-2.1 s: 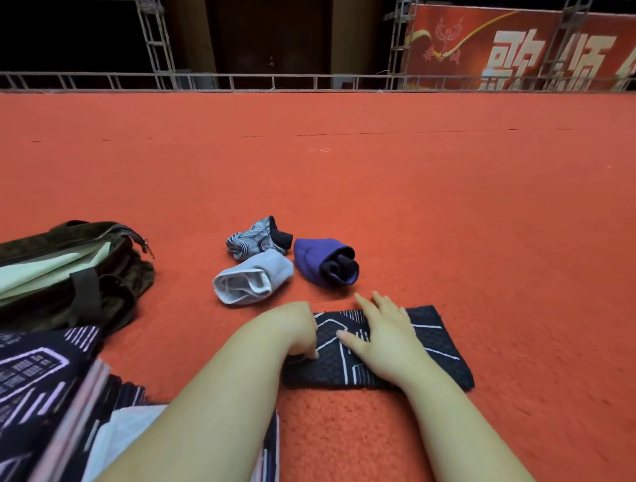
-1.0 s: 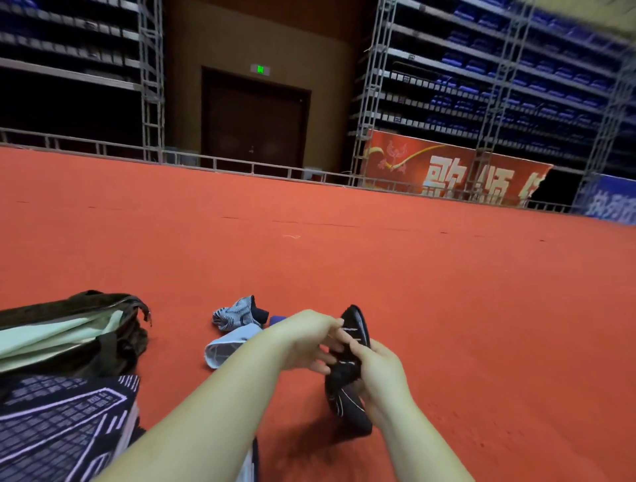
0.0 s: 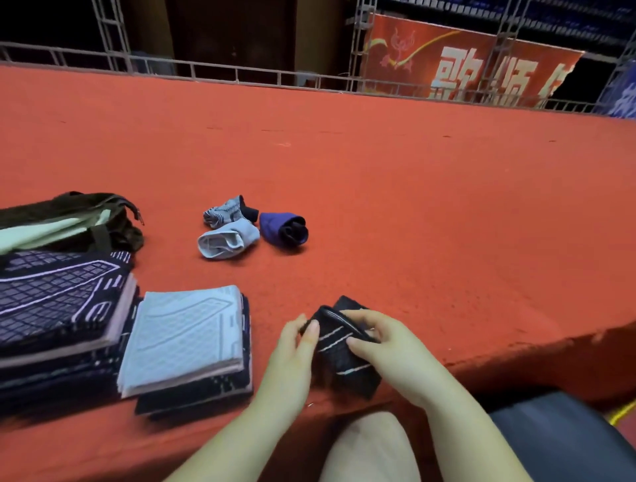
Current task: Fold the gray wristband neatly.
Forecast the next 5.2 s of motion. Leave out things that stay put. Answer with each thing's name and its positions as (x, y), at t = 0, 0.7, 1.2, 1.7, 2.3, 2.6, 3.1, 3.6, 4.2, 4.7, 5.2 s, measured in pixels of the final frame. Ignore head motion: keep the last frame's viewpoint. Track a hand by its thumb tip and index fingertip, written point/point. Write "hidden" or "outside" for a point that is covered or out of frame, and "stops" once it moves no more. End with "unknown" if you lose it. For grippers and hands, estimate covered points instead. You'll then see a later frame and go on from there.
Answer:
black wristband with white line pattern: (343, 348) (348, 353) (350, 349) (351, 356) (347, 352) (350, 348) (378, 345) (308, 311) (244, 298) (221, 309) (220, 329)
left hand: (316, 325)/(321, 333) (318, 336)/(313, 353) (336, 347)/(326, 301) (331, 356)/(337, 331) (343, 379)/(335, 326) (350, 376)/(351, 336) (368, 337)/(358, 340) (266, 265)/(284, 268) (172, 261)/(164, 261) (147, 256)/(150, 243) (175, 285)/(184, 255)
right hand: (350, 342)/(332, 319) (370, 382)/(371, 378) (381, 350)/(384, 350) (384, 360)/(377, 338) (354, 393)/(357, 337) (372, 373)/(362, 366) (373, 363)/(381, 353) (313, 285)/(320, 273) (229, 271)/(235, 267) (213, 286)/(228, 274) (192, 299)/(205, 264)

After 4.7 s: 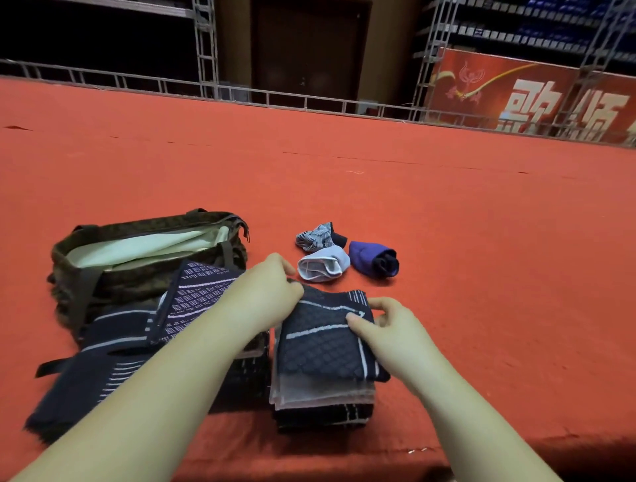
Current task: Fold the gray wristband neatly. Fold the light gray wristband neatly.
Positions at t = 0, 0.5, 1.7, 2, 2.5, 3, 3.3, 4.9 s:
black wristband with white line pattern: (328, 333) (329, 353) (317, 353) stops
light gray wristband: (324, 264) (324, 264) (324, 264) (325, 263) (321, 274) (324, 293) (319, 293) (342, 273)
left hand: (295, 281)/(293, 269) (326, 312)/(322, 283) (336, 278)/(336, 265) (314, 248)/(306, 251) (310, 259)/(299, 274) (325, 244)/(311, 260) (319, 239)/(303, 259) (302, 209)/(301, 237)
right hand: (346, 315)/(354, 304) (334, 326)/(339, 293) (335, 299)/(334, 273) (337, 267)/(336, 253) (327, 252)/(331, 265) (332, 261)/(328, 268) (319, 264)/(328, 251) unknown

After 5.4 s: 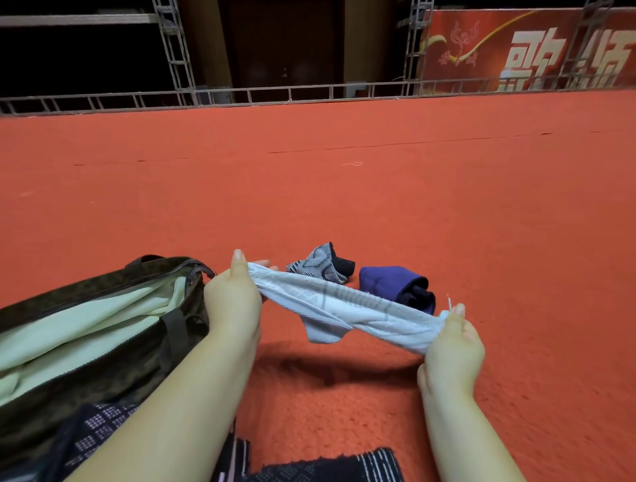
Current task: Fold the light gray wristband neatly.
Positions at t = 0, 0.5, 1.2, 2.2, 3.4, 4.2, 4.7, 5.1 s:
light gray wristband: (346, 326) (340, 333) (338, 369) outside hidden hidden hidden outside

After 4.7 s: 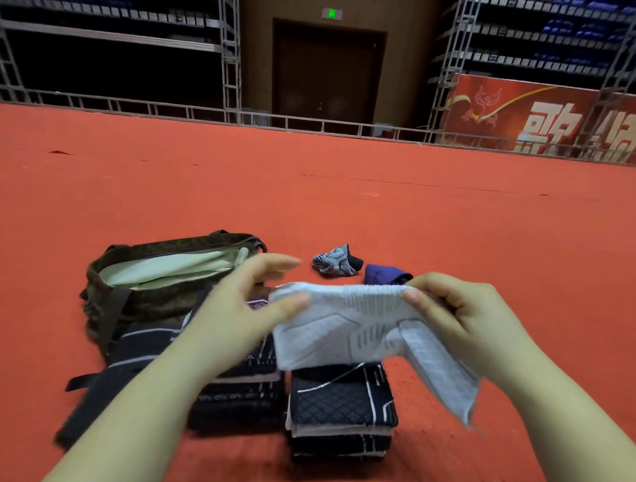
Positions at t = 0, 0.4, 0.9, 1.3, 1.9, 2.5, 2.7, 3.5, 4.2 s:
light gray wristband: (370, 326) (372, 328) (377, 328) (450, 319) (521, 444) (497, 437) (508, 442) (542, 463) (533, 439)
left hand: (313, 304)/(306, 267) (329, 290)/(328, 292) (321, 283)/(314, 288) (380, 239)/(372, 253) (456, 377)/(454, 334) (494, 458)/(446, 390) outside/(445, 457) (477, 441)/(462, 437) (491, 420)/(470, 403)
right hand: (411, 292)/(398, 292) (401, 341)/(400, 302) (432, 341)/(414, 290) (526, 312)/(519, 308) (535, 366)/(540, 340) (501, 417)/(512, 381) (504, 457)/(485, 402) (530, 479)/(519, 480) (551, 443)/(556, 418)

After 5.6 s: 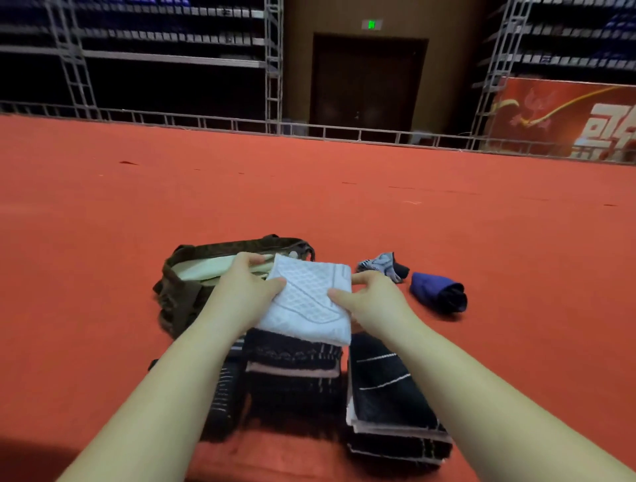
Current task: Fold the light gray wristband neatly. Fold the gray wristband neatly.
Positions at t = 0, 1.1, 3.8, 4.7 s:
light gray wristband: (306, 300) (295, 321) (267, 315) (267, 315)
left hand: (281, 274)/(267, 255) (297, 301)/(292, 282) unknown
right hand: (326, 289)/(339, 279) (320, 292)/(321, 277) unknown

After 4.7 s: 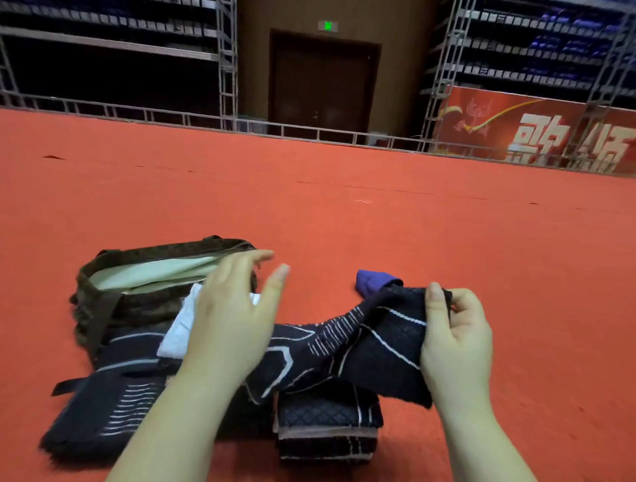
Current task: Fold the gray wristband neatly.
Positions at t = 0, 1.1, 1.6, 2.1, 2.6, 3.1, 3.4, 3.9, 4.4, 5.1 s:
black patterned wristband with gray striped lining: hidden (324, 380) (284, 378) (290, 369) (274, 350) (270, 358) (275, 356) (320, 340) (499, 366) (510, 433)

